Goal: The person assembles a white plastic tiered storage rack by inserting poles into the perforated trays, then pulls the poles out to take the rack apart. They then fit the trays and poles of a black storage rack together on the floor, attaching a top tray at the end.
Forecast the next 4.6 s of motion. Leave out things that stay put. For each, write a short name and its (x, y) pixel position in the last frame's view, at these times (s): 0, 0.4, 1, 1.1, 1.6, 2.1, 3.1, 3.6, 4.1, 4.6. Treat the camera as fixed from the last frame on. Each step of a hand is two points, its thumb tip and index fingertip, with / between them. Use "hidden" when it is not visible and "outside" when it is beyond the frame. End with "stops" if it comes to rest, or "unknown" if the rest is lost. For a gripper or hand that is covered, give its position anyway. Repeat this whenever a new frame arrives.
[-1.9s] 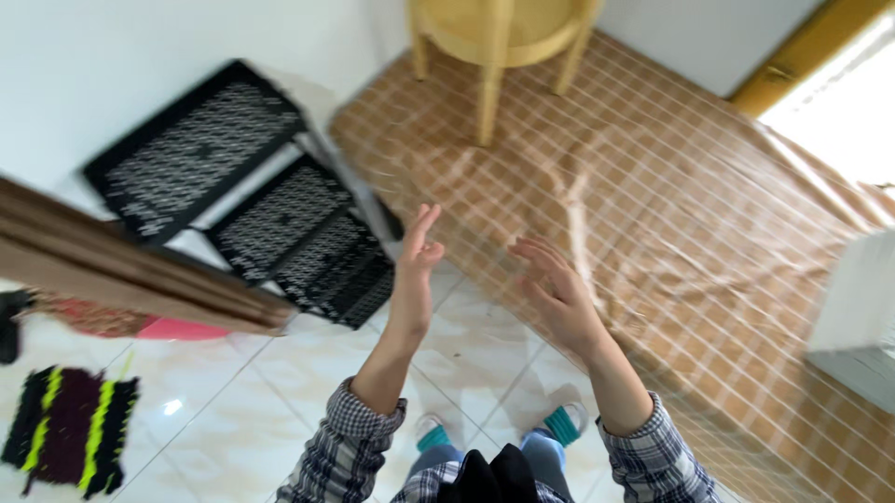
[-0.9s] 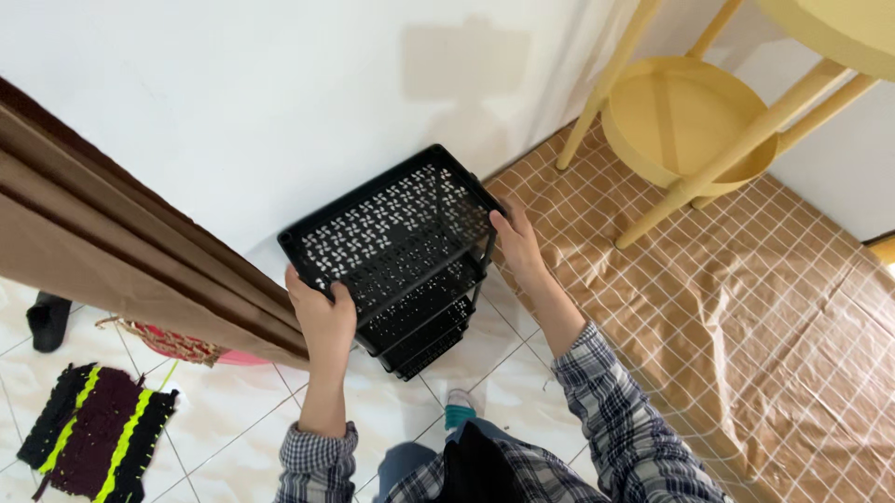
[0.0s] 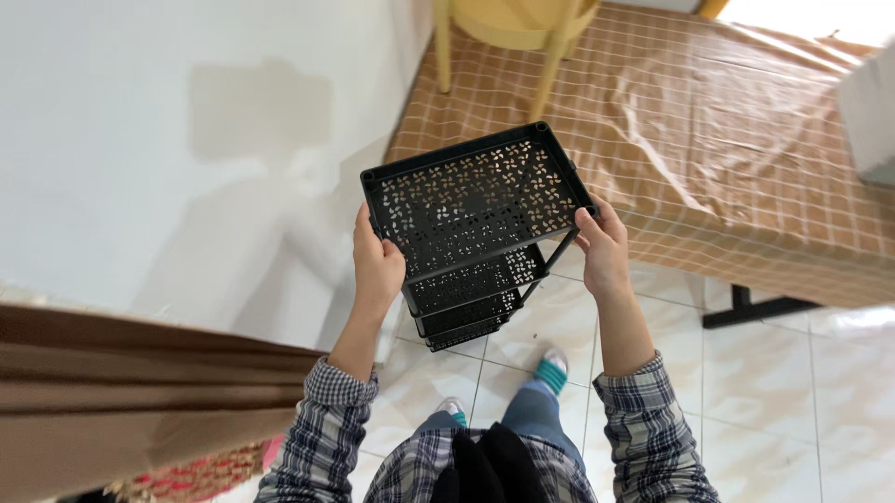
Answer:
black tiered storage rack: (468, 296) (476, 292) (489, 311) stops
black perforated tray: (475, 203) (500, 199) stops
black pole: (557, 254) (573, 262) hidden hidden hidden hidden (575, 257) stops
small black plastic hook: hidden hidden hidden hidden (594, 209) (599, 183) (505, 182) stops
small black plastic hook: hidden hidden (373, 218) (373, 218) (373, 218) (373, 218) (408, 206) (407, 206) (405, 223) (497, 195)
left hand: (383, 241)/(363, 198) (404, 219)/(383, 174) (554, 227)/(550, 190) (557, 228)/(554, 193) (559, 237)/(560, 203) (547, 194)/(546, 179) (406, 222)/(408, 207) (416, 223)/(415, 221) (411, 230)/(407, 232) (502, 213)/(486, 213)
right hand: (582, 211)/(581, 192) (588, 228)/(593, 209) (591, 214)/(580, 195) (580, 213)/(572, 196) (578, 226)/(572, 220) (589, 213)/(584, 204) (454, 244)/(450, 211) (466, 243)/(457, 220) (465, 243)/(458, 218) (531, 230)/(525, 215)

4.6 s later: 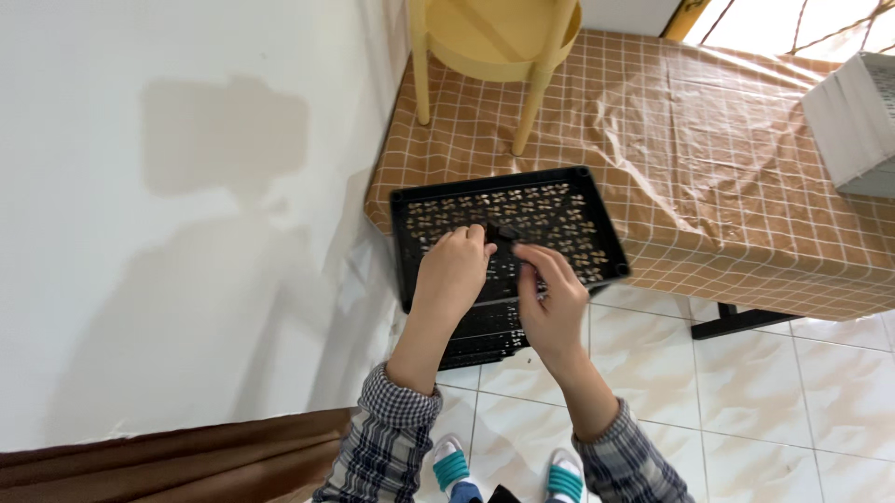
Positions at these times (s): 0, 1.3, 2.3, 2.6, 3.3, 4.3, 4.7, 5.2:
black perforated tray: (506, 235) (452, 201) (464, 211) (487, 207) (507, 201) (524, 226) (532, 247) (539, 271)
small black plastic hook: (491, 232) (509, 234) stops
left hand: (493, 245)/(476, 246) (511, 230)/(524, 211) (538, 254)/(550, 221) (465, 280)/(439, 262) (450, 259)/(434, 262) (391, 213)/(410, 208) (407, 211)/(426, 185) (425, 229)/(458, 215)
right hand: (526, 264)/(520, 250) (536, 227)/(535, 213) (554, 250)/(591, 224) (514, 281)/(522, 248) (480, 265)/(469, 249) (478, 288)/(477, 242) (433, 209)/(447, 195) (429, 212)/(461, 227)

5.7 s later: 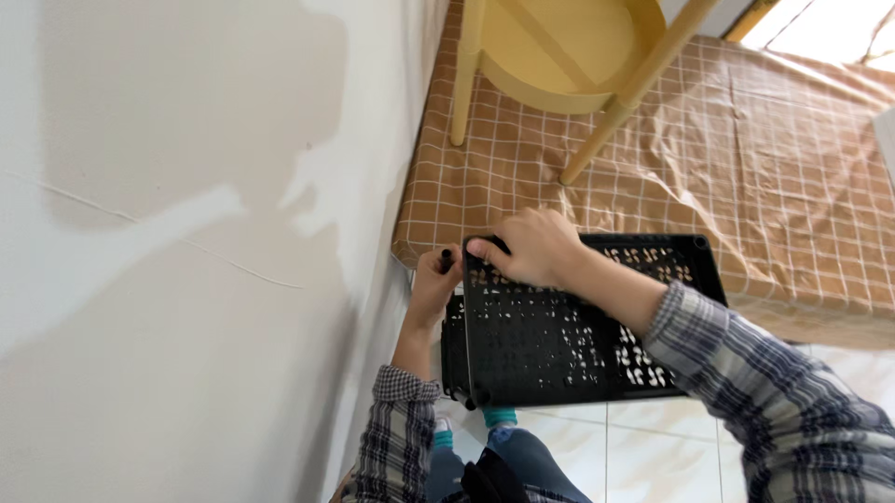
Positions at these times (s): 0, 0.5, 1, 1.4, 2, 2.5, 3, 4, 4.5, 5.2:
black perforated tray: (587, 321) (580, 322) (551, 328) (526, 335) (547, 329) (540, 317) (566, 303) (549, 327) (526, 330) (516, 350)
black pole: (446, 260) (436, 312) stops
left hand: (472, 253)/(470, 264) (479, 229)/(489, 237) (574, 224)/(548, 254) (605, 244)/(582, 253) (607, 231)/(568, 261) (605, 212)/(565, 243) (661, 174)/(628, 160) (491, 372)/(465, 309) (474, 360)/(450, 310) (457, 369)/(438, 334)
right hand: (471, 246)/(502, 248) (475, 245)/(491, 227) (660, 232)/(651, 216) (624, 259)/(585, 237) (583, 254)/(567, 259) (634, 252)/(611, 215) (658, 282)/(658, 234) (592, 387)/(597, 372) (561, 375)/(559, 369) (546, 401)/(547, 390)

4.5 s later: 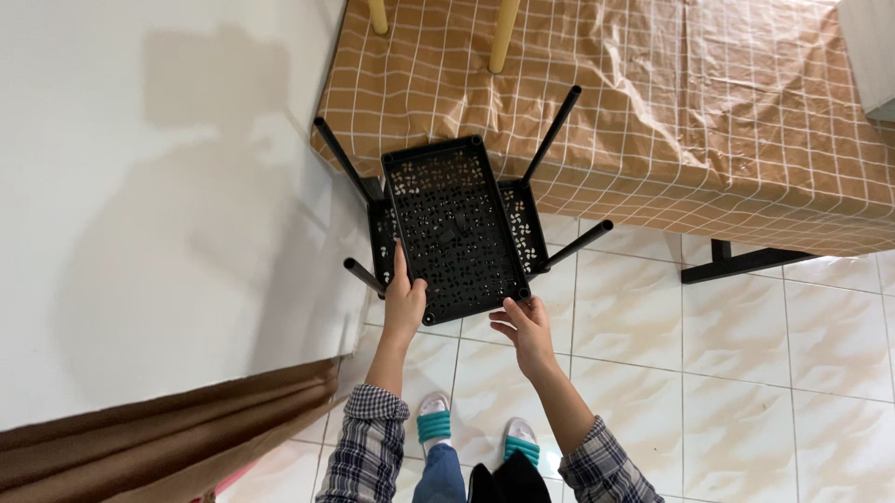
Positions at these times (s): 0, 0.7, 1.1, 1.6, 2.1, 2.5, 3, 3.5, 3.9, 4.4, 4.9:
black perforated tray: (454, 228) (448, 253) (444, 262) (450, 279) stops
black pole: (579, 243) (579, 243) (579, 243) (579, 243) (548, 284) (528, 255) (558, 276) (597, 274) (631, 273) (481, 267) (433, 244)
left hand: (420, 277)/(396, 227) (404, 287)/(385, 253) (401, 288)/(377, 254) (463, 292)/(437, 256) (515, 291)/(512, 286) (515, 287)/(506, 279) (515, 291)/(503, 283) (513, 280)/(512, 267) (530, 293)/(520, 274) (459, 316)/(465, 308) (399, 314)/(379, 294)
right hand: (504, 286)/(505, 284) (491, 315)/(496, 307) (483, 316)/(485, 306) (563, 311)/(587, 284) (548, 266)/(558, 232) (531, 225)/(523, 192) (576, 257)/(587, 236) (504, 275)/(483, 257) (672, 281)/(715, 286) (499, 306)/(507, 309) (444, 311)/(440, 284)

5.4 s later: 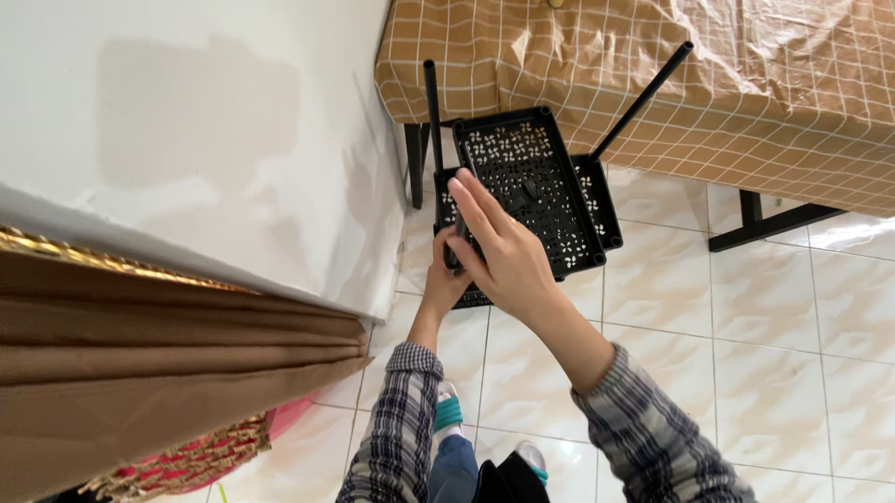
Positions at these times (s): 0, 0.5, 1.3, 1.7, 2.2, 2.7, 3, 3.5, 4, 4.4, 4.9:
black pole: (459, 231) (481, 208) (565, 224) (503, 187) (492, 201) stops
black pole: (434, 115) (434, 115) (434, 115) (434, 115) (434, 115) (456, 133) (468, 142) (481, 131) (513, 179) (504, 195) (502, 194)
left hand: (492, 252)/(459, 208) (485, 255)/(456, 211) (480, 260)/(451, 216) (480, 266)/(446, 219) (472, 195)/(460, 174) (468, 196)/(462, 187) (466, 210)/(463, 195) (465, 209)/(463, 194) (460, 206)/(455, 192) (457, 201)/(453, 186) (439, 192)/(421, 172)
right hand: (460, 245)/(461, 193) (495, 165)/(497, 129) (595, 235)/(614, 236) (517, 238)/(526, 249) (503, 279)/(511, 277) (435, 162)/(431, 111) (510, 132)/(501, 115) (526, 108)/(532, 89) (555, 250)/(565, 262) (514, 268)/(520, 274) (506, 275)/(509, 259)

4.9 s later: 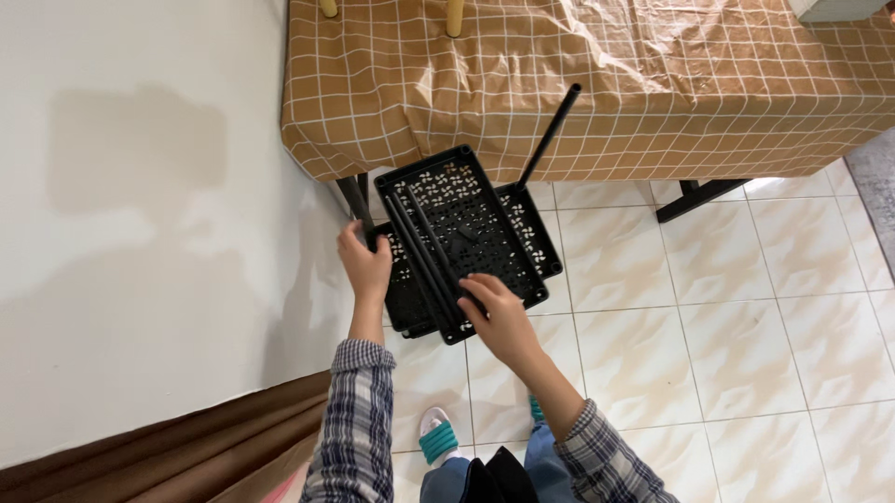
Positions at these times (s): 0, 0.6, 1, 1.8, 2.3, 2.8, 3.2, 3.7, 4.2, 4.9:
black perforated tray: (459, 240) (459, 240) (459, 240) (459, 240) (459, 240) (459, 240) (459, 240) (459, 240) (456, 239) (528, 256)
black pole: (548, 136) (548, 136) (523, 149) (519, 177) (517, 133) (479, 208) (426, 220) (435, 234) (455, 248) (455, 248)
left hand: (382, 228)/(360, 212) (531, 206)/(491, 182) (503, 212)/(459, 180) (498, 216)/(457, 185) (495, 210)/(452, 177) (480, 204)/(500, 191) (458, 247)/(431, 232) (421, 270)/(407, 253) (418, 244)/(406, 236) (431, 247)/(434, 246)
right hand: (463, 301)/(464, 284) (536, 156)/(547, 95) (512, 158)/(521, 110) (527, 171)/(536, 147) (540, 102)/(562, 60) (543, 237)/(564, 241) (462, 281)/(467, 270) (450, 287)/(449, 267) (506, 231)/(518, 205) (573, 261)/(569, 223)

